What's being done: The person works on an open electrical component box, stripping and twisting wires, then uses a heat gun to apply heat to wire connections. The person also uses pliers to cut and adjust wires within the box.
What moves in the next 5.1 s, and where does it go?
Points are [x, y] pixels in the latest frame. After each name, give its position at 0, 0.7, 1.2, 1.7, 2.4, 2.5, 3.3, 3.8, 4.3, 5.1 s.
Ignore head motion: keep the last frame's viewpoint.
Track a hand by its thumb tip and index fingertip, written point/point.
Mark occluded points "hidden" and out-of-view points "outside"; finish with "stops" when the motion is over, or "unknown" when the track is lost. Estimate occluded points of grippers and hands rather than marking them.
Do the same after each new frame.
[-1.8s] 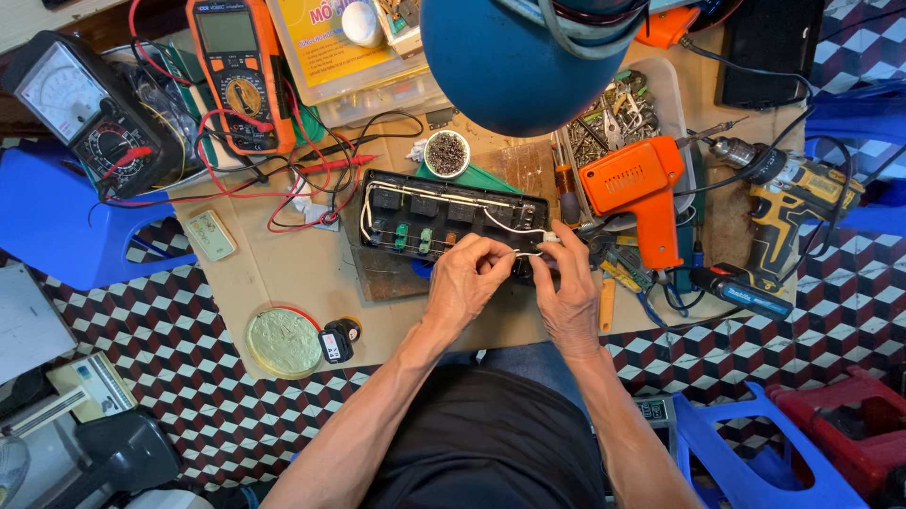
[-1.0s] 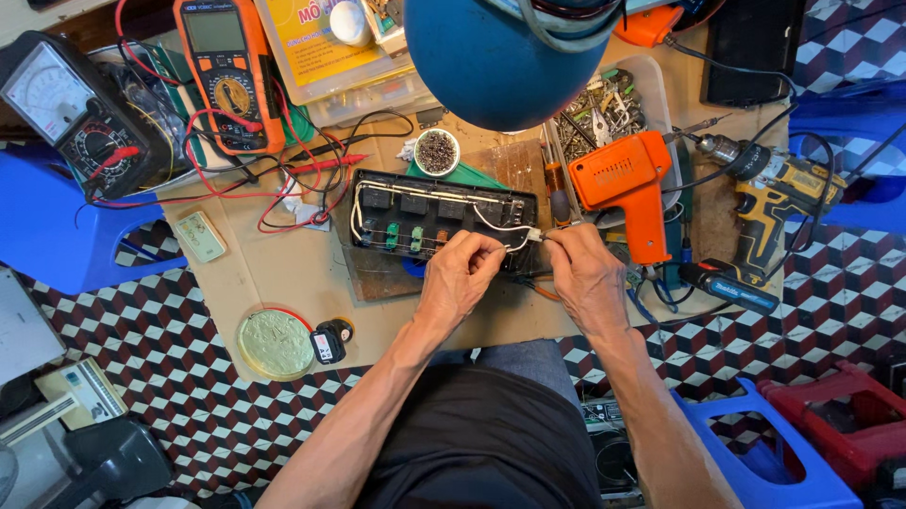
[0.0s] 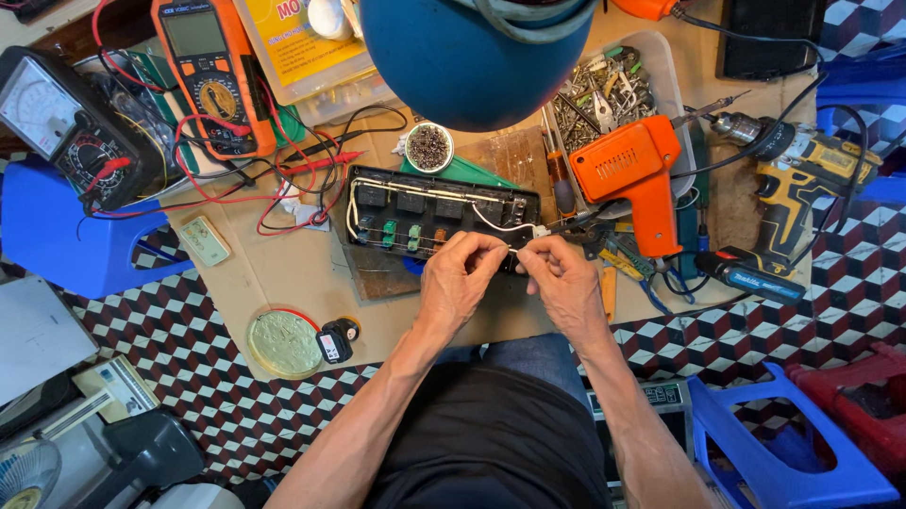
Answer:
left hand: [502, 253]/[498, 250] [508, 275]/[499, 249] [510, 279]/[501, 253] [510, 280]/[503, 254] [511, 283]/[496, 249] [513, 282]/[498, 254] [513, 284]/[502, 260] [514, 289]/[507, 263] [514, 287]/[506, 261] [519, 283]/[509, 258]
right hand: [522, 256]/[521, 256] [527, 255]/[523, 251] [532, 255]/[529, 253] [528, 259]/[524, 255] [534, 261]/[533, 259] [534, 261]/[533, 261] [533, 264]/[532, 264] [536, 268]/[534, 270] [532, 268]/[527, 262] [534, 262]/[524, 257]

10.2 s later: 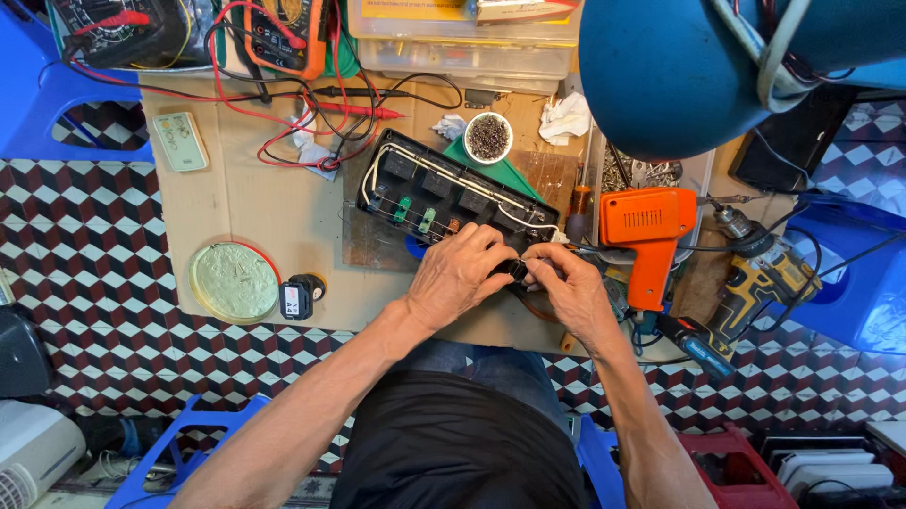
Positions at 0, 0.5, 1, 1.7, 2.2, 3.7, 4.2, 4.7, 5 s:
right hand: [532, 264]/[524, 262] [531, 264]/[523, 262] [531, 265]/[524, 264] [532, 264]/[527, 260] [529, 263]/[523, 261] [538, 265]/[528, 257] [534, 258]/[522, 261] [533, 258]/[526, 258] [555, 258]/[547, 258]

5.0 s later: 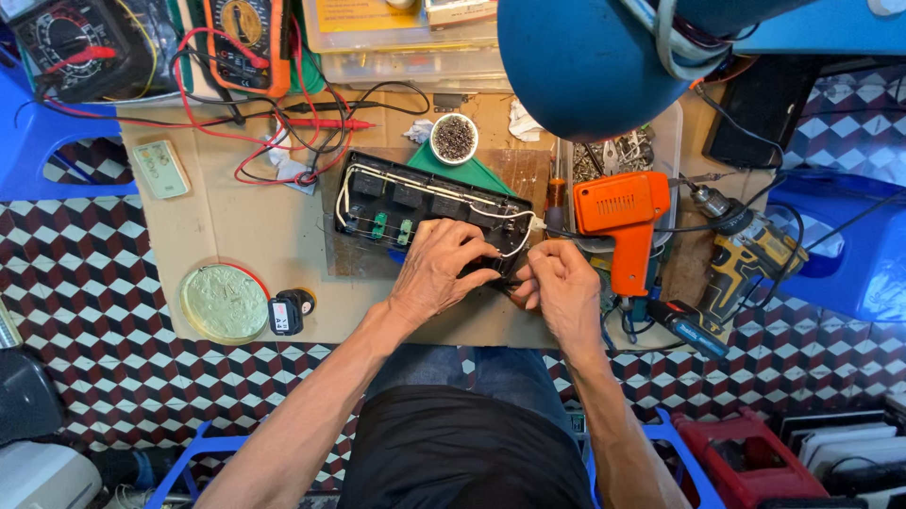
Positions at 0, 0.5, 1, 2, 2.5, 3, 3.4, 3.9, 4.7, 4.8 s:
black electrical component box: [433, 212] [431, 220] [428, 222] [424, 218] [423, 217] [421, 217] [420, 239] [428, 241] stops
left hand: [494, 278]/[491, 254] [496, 270]/[494, 250] [501, 268]/[493, 243] [493, 234]/[495, 229] [492, 234]/[493, 231] [489, 233]/[492, 232] [486, 235]/[492, 229] [485, 233]/[488, 222] stops
right hand: [534, 251]/[528, 252] [513, 243]/[510, 249] [511, 243]/[511, 247] [509, 238]/[510, 236] [509, 242]/[511, 237] [501, 255]/[514, 231] [503, 246]/[510, 222] stops

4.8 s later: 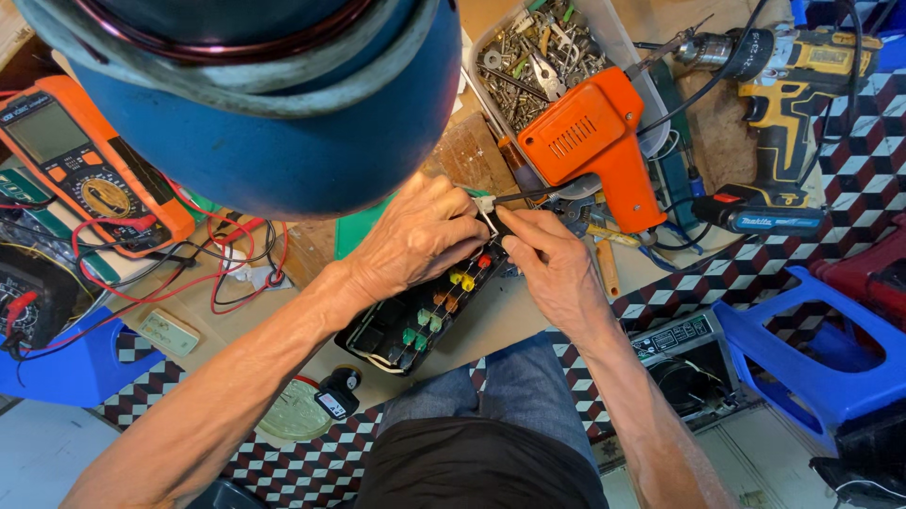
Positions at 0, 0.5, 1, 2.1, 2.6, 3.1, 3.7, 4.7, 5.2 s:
black electrical component box: [422, 290] [419, 284] [417, 280] [414, 278] [412, 276] [409, 278] [397, 272] [403, 278] [405, 274]
left hand: [477, 249]/[478, 236] [469, 247]/[471, 234] [468, 246]/[466, 233] [469, 246]/[469, 234] [471, 244]/[467, 233] [472, 246]/[462, 236] [464, 257]/[459, 248] [468, 271]/[467, 260] [469, 269]/[469, 258]
right hand: [509, 242]/[500, 210] [503, 237]/[499, 206] [497, 236]/[497, 209] [489, 250]/[494, 220] [484, 250]/[487, 221] [481, 253]/[485, 223] [474, 262]/[481, 233] [600, 247]/[624, 216] [561, 272]/[574, 232]

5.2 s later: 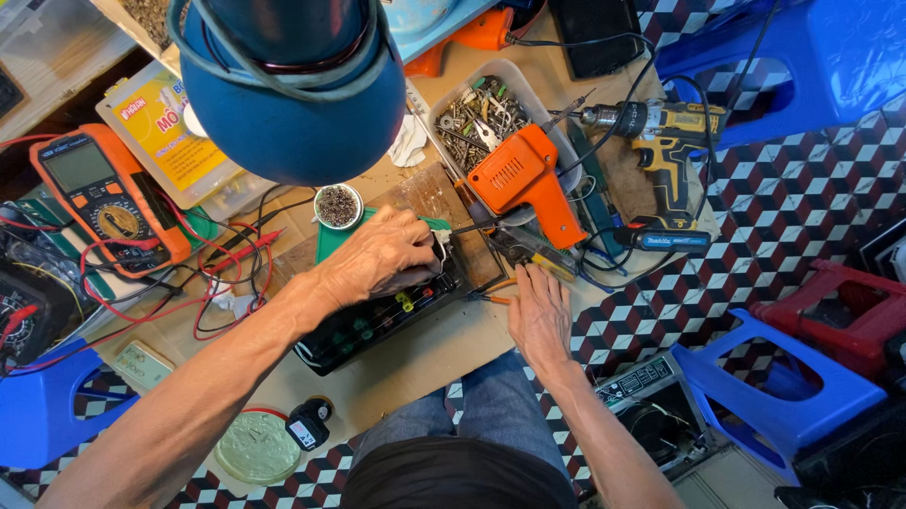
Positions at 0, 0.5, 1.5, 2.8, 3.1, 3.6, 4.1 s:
black electrical component box: [378, 298] [376, 298] [379, 299] [374, 287] [366, 295] [386, 257] [386, 257]
left hand: [429, 281]/[430, 271] [427, 281]/[425, 270] [430, 277]/[432, 269] [415, 273]/[417, 264] [419, 334]/[411, 324] [268, 367]/[264, 368] [339, 398]/[365, 404]
right hand: [514, 299]/[523, 265] [566, 283]/[575, 268] [555, 287]/[576, 264] [498, 306]/[506, 284] [498, 302]/[499, 282] [508, 292]/[508, 279] [601, 247]/[594, 220]

